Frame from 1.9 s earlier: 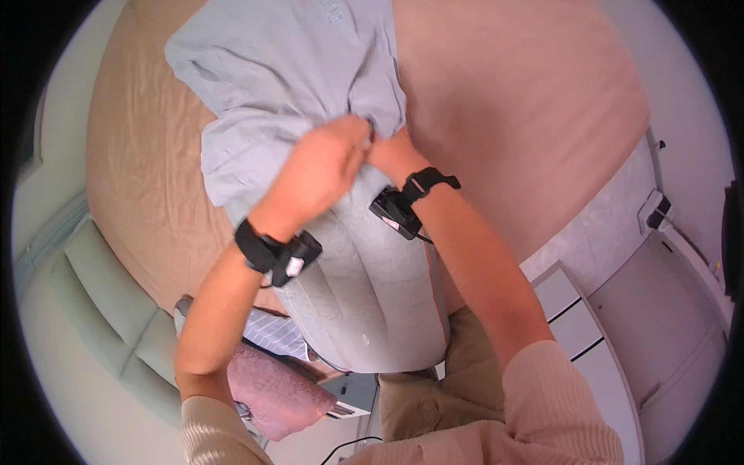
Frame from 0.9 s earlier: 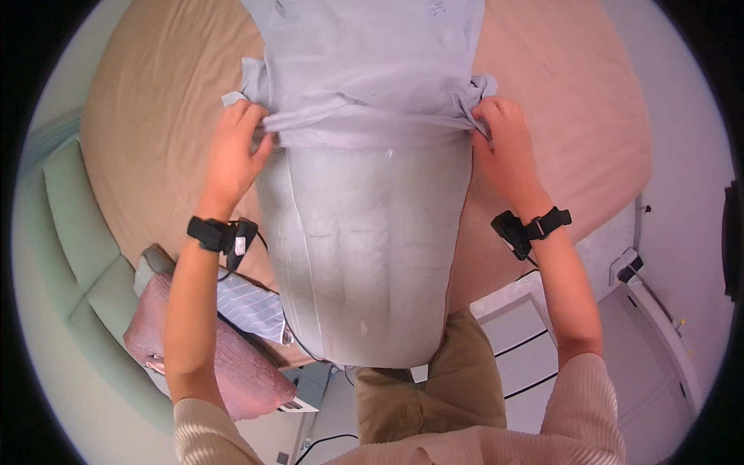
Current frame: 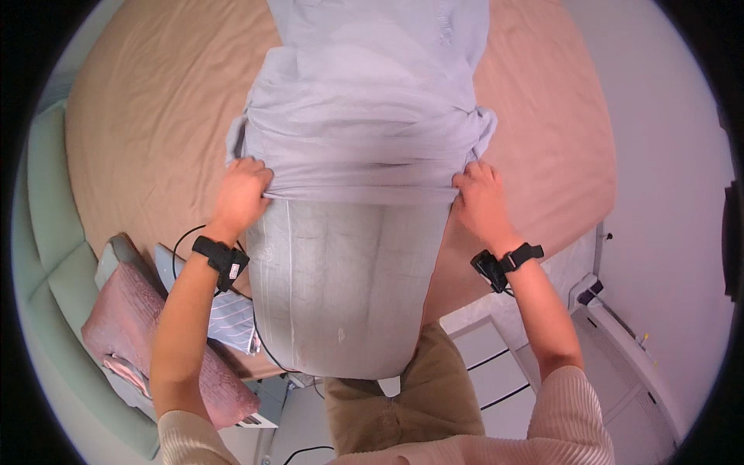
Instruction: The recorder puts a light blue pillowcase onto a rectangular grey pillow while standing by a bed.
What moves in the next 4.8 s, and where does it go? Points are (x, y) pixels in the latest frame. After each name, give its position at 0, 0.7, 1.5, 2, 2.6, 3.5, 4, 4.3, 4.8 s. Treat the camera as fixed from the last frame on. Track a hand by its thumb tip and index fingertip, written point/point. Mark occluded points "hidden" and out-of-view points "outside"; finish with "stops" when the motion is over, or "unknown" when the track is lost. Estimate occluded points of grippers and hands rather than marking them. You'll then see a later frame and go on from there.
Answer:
light blue pillowcase: (370, 105) (389, 126) (374, 224) hidden (121, 292) (116, 348) (130, 335) (127, 332) (143, 331)
grey pillow with orange piping: (346, 262) (371, 305) outside hidden (199, 327) (170, 359) (182, 347) (178, 349) (202, 336)
left hand: (261, 190)/(261, 181) (277, 256)/(275, 252) (347, 402)/(260, 350) unknown
right hand: (464, 193)/(457, 186) (465, 255)/(459, 247) outside/(407, 451) unknown

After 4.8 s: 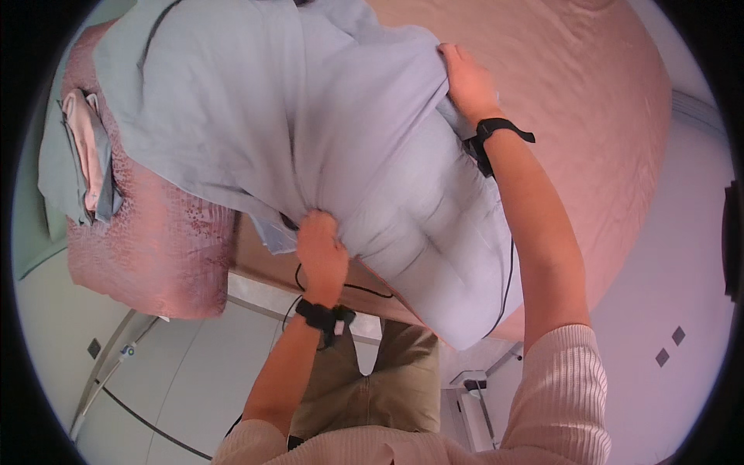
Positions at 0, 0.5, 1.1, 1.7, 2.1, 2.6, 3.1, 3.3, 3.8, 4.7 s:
light blue pillowcase: (279, 110) (335, 129) (488, 168) (553, 155) (545, 191) (540, 225) (582, 251) (581, 256) (572, 261) (690, 288)
grey pillow with orange piping: (424, 227) (461, 269) (492, 276) (510, 253) (502, 289) (484, 328) (530, 324) (530, 330) (513, 338) (636, 335)
left hand: (327, 238)/(326, 226) (366, 267)/(351, 254) (417, 246)/(417, 233) (487, 169)/(483, 160) (466, 245)/(462, 246) (462, 303)/(458, 302) (539, 287)/(543, 280) (536, 306)/(537, 304) (516, 315)/(514, 312) (635, 301)/(631, 289)
right hand: (447, 66)/(441, 54) (520, 167)/(514, 152) (578, 230)/(572, 215) (576, 225)/(574, 220) (564, 259)/(563, 257) (550, 305)/(550, 303) (580, 297)/(583, 290) (578, 294)/(581, 286) (560, 316)/(561, 306) (666, 378)/(674, 366)

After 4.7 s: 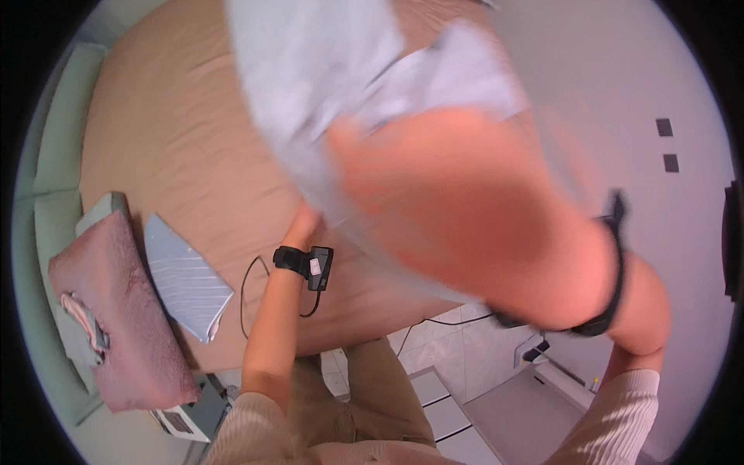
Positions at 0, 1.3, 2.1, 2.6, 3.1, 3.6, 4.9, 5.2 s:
light blue pillowcase: (343, 64) (234, 196) (263, 201) (278, 208) (272, 201) (275, 197) (277, 180) (286, 188)
grey pillow with orange piping: (337, 209) (299, 292) (314, 299) (328, 323) (299, 301) (299, 296) (301, 275) (309, 280)
left hand: (315, 183)/(323, 176) (244, 298)/(239, 289) (244, 285)/(245, 274) (266, 315)/(269, 305) (246, 215)/(244, 206) (265, 208)/(263, 190) (240, 211)/(237, 200) (237, 202)/(235, 193)
right hand: (406, 195)/(369, 161) (331, 218)/(326, 211) (337, 212)/(328, 198) (381, 256)/(379, 249) (322, 188)/(312, 172) (318, 174)/(315, 174) (330, 174)/(321, 163) (349, 160)/(348, 156)

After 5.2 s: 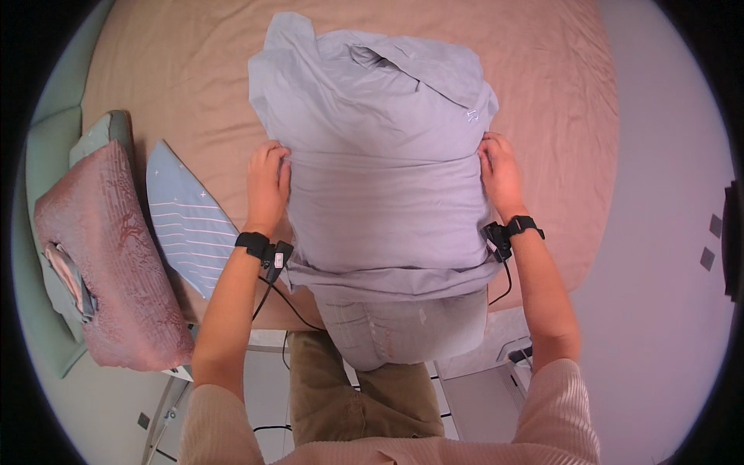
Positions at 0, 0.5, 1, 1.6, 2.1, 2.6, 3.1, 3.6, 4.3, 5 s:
light blue pillowcase: (381, 163) (382, 179) (396, 189) (435, 170) (485, 193) (510, 204) (515, 207) (495, 252) (563, 212) (448, 109)
grey pillow with orange piping: (399, 325) (407, 332) (397, 342) (454, 330) (477, 333) (482, 340) (482, 345) (463, 359) (514, 374) (504, 282)
left hand: (288, 165)/(287, 150) (304, 219)/(310, 220) (315, 243)/(317, 252) (431, 227)/(436, 219) (465, 228)/(472, 225) (474, 252)/(477, 248) (464, 251)/(448, 255) (445, 291)/(432, 295) (431, 286)/(419, 259) (313, 315)/(310, 299)
right hand: (486, 150)/(485, 143) (496, 186)/(496, 187) (500, 222)/(500, 220) (552, 128)/(552, 108) (535, 226)/(529, 216) (539, 258)/(535, 250) (530, 260)/(532, 259) (510, 295)/(509, 292) (575, 348)/(571, 327) (458, 281)/(454, 248)

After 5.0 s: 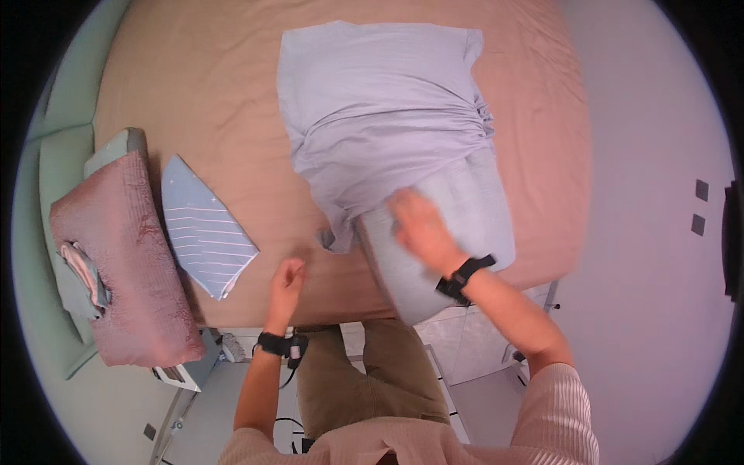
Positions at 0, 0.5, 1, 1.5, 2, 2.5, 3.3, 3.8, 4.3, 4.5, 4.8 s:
light blue pillowcase: (384, 116) (419, 131) (442, 175) (459, 173) (495, 175) (499, 181) (475, 200) (464, 191) (455, 124) stops
grey pillow with orange piping: (442, 227) (451, 244) (465, 288) (489, 277) (505, 283) (502, 286) (480, 314) (482, 289) (474, 211) (474, 210) (465, 216)
left hand: (307, 272)/(305, 261) (406, 224)/(401, 219) (420, 265)/(413, 259) (507, 239)/(506, 225) (533, 264)/(525, 263) (512, 268)/(513, 259) (435, 303)/(435, 289) (437, 221)/(420, 214) (406, 167)/(395, 162) (391, 186)/(387, 187) (404, 234)/(405, 235)
right hand: (408, 230)/(399, 203) (477, 183)/(478, 181) (497, 238)/(498, 228) (518, 201)/(514, 197) (538, 252)/(540, 259) (542, 265)/(544, 253) (516, 286)/(520, 281) (517, 217)/(514, 210) (520, 166)/(520, 155) (527, 194)/(534, 180) (520, 240)/(511, 240)

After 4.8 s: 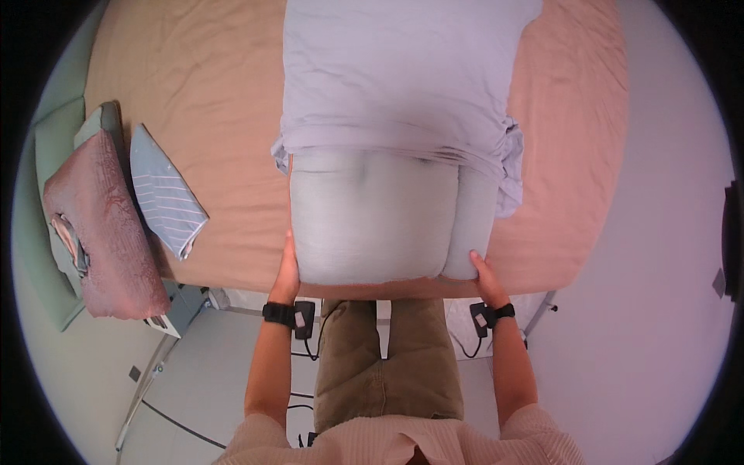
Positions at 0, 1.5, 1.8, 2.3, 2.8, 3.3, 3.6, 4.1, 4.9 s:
light blue pillowcase: (401, 76) (404, 141) (388, 136) (357, 177) (404, 148) (423, 157) (418, 153) (366, 161) (436, 52)
grey pillow with orange piping: (387, 209) (358, 74) (341, 114) (342, 119) (335, 118) (369, 122) (360, 129) (364, 132) (416, 257)
left hand: (284, 232)/(304, 227) (375, 196)/(361, 199) (325, 172)/(330, 161) (284, 265)/(286, 286) (363, 161)/(368, 153) (404, 195)/(392, 190) (392, 176)/(385, 175) (513, 209)/(533, 165) (470, 312)/(470, 289)
right hand: (477, 253)/(470, 246) (468, 127)/(478, 27) (443, 134)/(449, 45) (456, 131)/(468, 44) (444, 132)/(453, 48) (459, 132)/(479, 43) (449, 136)/(459, 48) (447, 171)/(415, 97) (454, 273)/(486, 217)

